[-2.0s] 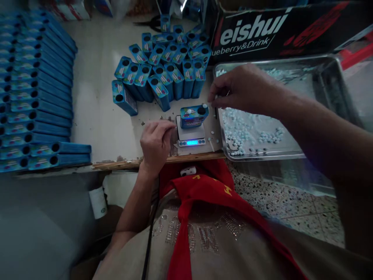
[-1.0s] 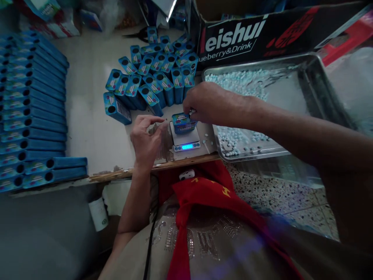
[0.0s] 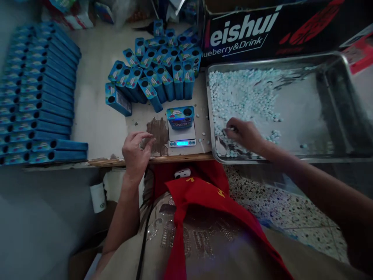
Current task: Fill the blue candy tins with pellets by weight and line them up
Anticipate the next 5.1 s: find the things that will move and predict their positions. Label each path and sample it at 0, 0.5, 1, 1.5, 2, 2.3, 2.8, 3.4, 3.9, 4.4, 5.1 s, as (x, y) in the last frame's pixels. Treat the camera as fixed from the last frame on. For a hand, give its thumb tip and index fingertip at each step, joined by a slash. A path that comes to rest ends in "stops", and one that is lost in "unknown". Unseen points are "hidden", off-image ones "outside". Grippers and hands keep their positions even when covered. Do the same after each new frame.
left hand: (152, 138)/(152, 137) (154, 140)/(153, 134) (142, 135)/(141, 133) (142, 136)/(139, 132) (144, 129)/(142, 127) (156, 127)/(156, 124) (155, 127)/(154, 125) (161, 132)/(160, 130) (155, 133)/(155, 131) (144, 130)/(143, 128) (135, 146)/(129, 145)
right hand: (224, 135)/(232, 134) (219, 127)/(232, 126) (192, 108)/(189, 113) (192, 111)/(184, 118) (190, 108)/(187, 106) (183, 111)/(178, 115) (214, 122)/(214, 117) (220, 131)/(218, 129) (193, 114)/(202, 111) (191, 113)/(189, 112) (234, 103)/(243, 92)

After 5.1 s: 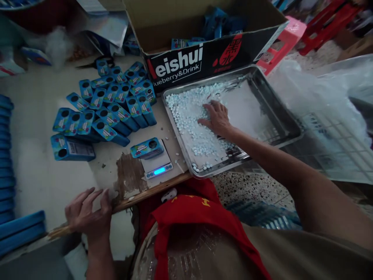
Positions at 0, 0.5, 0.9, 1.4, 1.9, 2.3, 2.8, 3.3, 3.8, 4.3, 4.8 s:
blue candy tin: (147, 149) (147, 149) (147, 149) (147, 149) (147, 149) (147, 149) (147, 149) (147, 149) (147, 149) (154, 149) (8, 194)
handful of pale blue pellets: hidden (224, 107) (210, 129) (196, 125) (159, 138) (161, 143) (212, 137) (180, 138) (169, 142) hidden hidden
left hand: (112, 194)/(104, 196) (113, 193)/(103, 199) (108, 189)/(106, 194) (111, 189)/(110, 191) (110, 189)/(110, 191) (111, 189)/(110, 190) (111, 188)/(110, 190) (106, 189)/(105, 191) (125, 170)/(116, 166) (164, 153)/(147, 139) (25, 193)/outside
right hand: (198, 120)/(202, 108) (212, 98)/(222, 105) (207, 121)/(213, 117) (191, 122)/(191, 121) (147, 154)/(154, 148) (151, 159)/(153, 153) (202, 136)/(208, 129) (174, 137)/(169, 136) (152, 141)/(158, 144) (134, 134)/(155, 141) (125, 154)/(135, 150)

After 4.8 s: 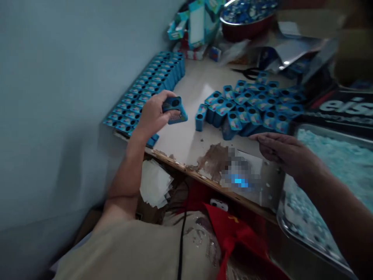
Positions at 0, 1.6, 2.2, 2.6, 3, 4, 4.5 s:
blue candy tin: (175, 110) (154, 119) stops
handful of pale blue pellets: hidden hidden hidden hidden hidden (291, 161) (304, 160)
left hand: (179, 115)/(179, 101) (198, 136)/(198, 130) (194, 144)/(195, 143) (194, 145)/(193, 141) (197, 147)/(197, 142) (209, 145)/(213, 137) (216, 151)/(215, 143)
right hand: (253, 138)/(252, 140) (303, 161)/(287, 156) (318, 157)/(333, 150) (338, 155)/(332, 158) unknown

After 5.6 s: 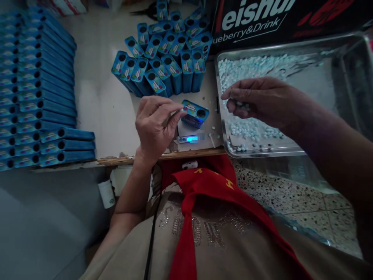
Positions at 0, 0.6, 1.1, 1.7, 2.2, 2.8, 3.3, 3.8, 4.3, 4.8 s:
blue candy tin: (195, 114) (195, 114) (194, 114) (192, 114) (218, 100) (218, 100) (216, 98) (191, 104) (59, 118) (71, 134)
blue candy tin: (156, 83) (156, 83) (156, 83) (156, 83) (156, 83) (156, 83) (156, 83) (156, 83) (155, 94) (155, 109)
handful of pale blue pellets: (240, 104) (239, 115) (236, 111) (249, 113) hidden hidden hidden hidden hidden hidden
left hand: (184, 113)/(182, 108) (198, 94)/(186, 86) (193, 125)/(184, 96) (195, 123)/(192, 105) (204, 100)/(215, 98) (207, 104)/(220, 97) (213, 103)/(211, 92) (195, 112)/(182, 97) (66, 116)/(59, 109) (89, 129)/(86, 127)
right hand: (225, 95)/(223, 101) (228, 106)/(229, 104) (223, 102)/(227, 106) (241, 108)/(242, 108) (233, 95)/(229, 103) (222, 103)/(229, 102) (230, 86)/(236, 99) (233, 74)/(234, 86) (158, 82)/(155, 90) (154, 104)/(165, 101)

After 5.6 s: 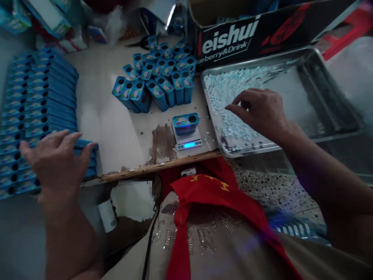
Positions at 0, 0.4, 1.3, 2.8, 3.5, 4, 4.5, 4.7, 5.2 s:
blue candy tin: (185, 124) (185, 124) (185, 124) (244, 99) (187, 119) (186, 124) stops
left hand: (96, 143)/(94, 134) (141, 140)/(139, 138) (165, 143)/(157, 136) (245, 107)/(241, 96) (193, 124)/(178, 116) (166, 130)/(157, 123) (157, 138)/(148, 134) (160, 138)/(150, 133) (164, 141)/(155, 132)
right hand: (224, 108)/(228, 107) (232, 136)/(230, 111) (217, 126)/(221, 125) (302, 32)/(266, 55) (254, 97)/(253, 102) (208, 106)/(217, 108) (229, 117)/(230, 116) (226, 122)/(224, 119) (203, 112)/(205, 111)

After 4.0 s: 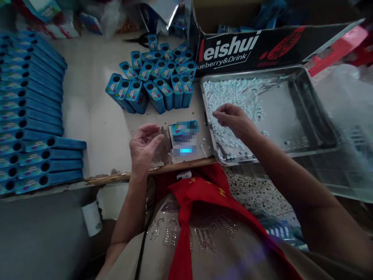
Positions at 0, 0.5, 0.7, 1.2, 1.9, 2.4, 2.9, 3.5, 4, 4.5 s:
blue candy tin: (185, 130) (185, 130) (185, 130) (185, 130) (185, 130) (138, 118) (43, 134) (52, 129) (49, 121) (49, 121)
blue candy tin: (136, 96) (136, 96) (136, 96) (136, 96) (136, 96) (136, 96) (134, 101) (180, 124) stops
left hand: (165, 135)/(155, 126) (155, 142)/(144, 136) (158, 143)/(147, 135) (161, 145)/(153, 135) (172, 141)/(161, 129) (142, 123)/(136, 109) (71, 135)/(63, 129) (71, 132)/(67, 124) (126, 141)/(121, 132) (124, 148)/(122, 139)
right hand: (208, 114)/(217, 115) (227, 126)/(229, 124) (224, 130)/(223, 127) (204, 119)/(206, 118) (199, 123)/(200, 121) (215, 116)/(221, 119) (145, 97)/(145, 103) (187, 125)/(188, 123) (206, 142)/(204, 149) (205, 145)/(201, 149)

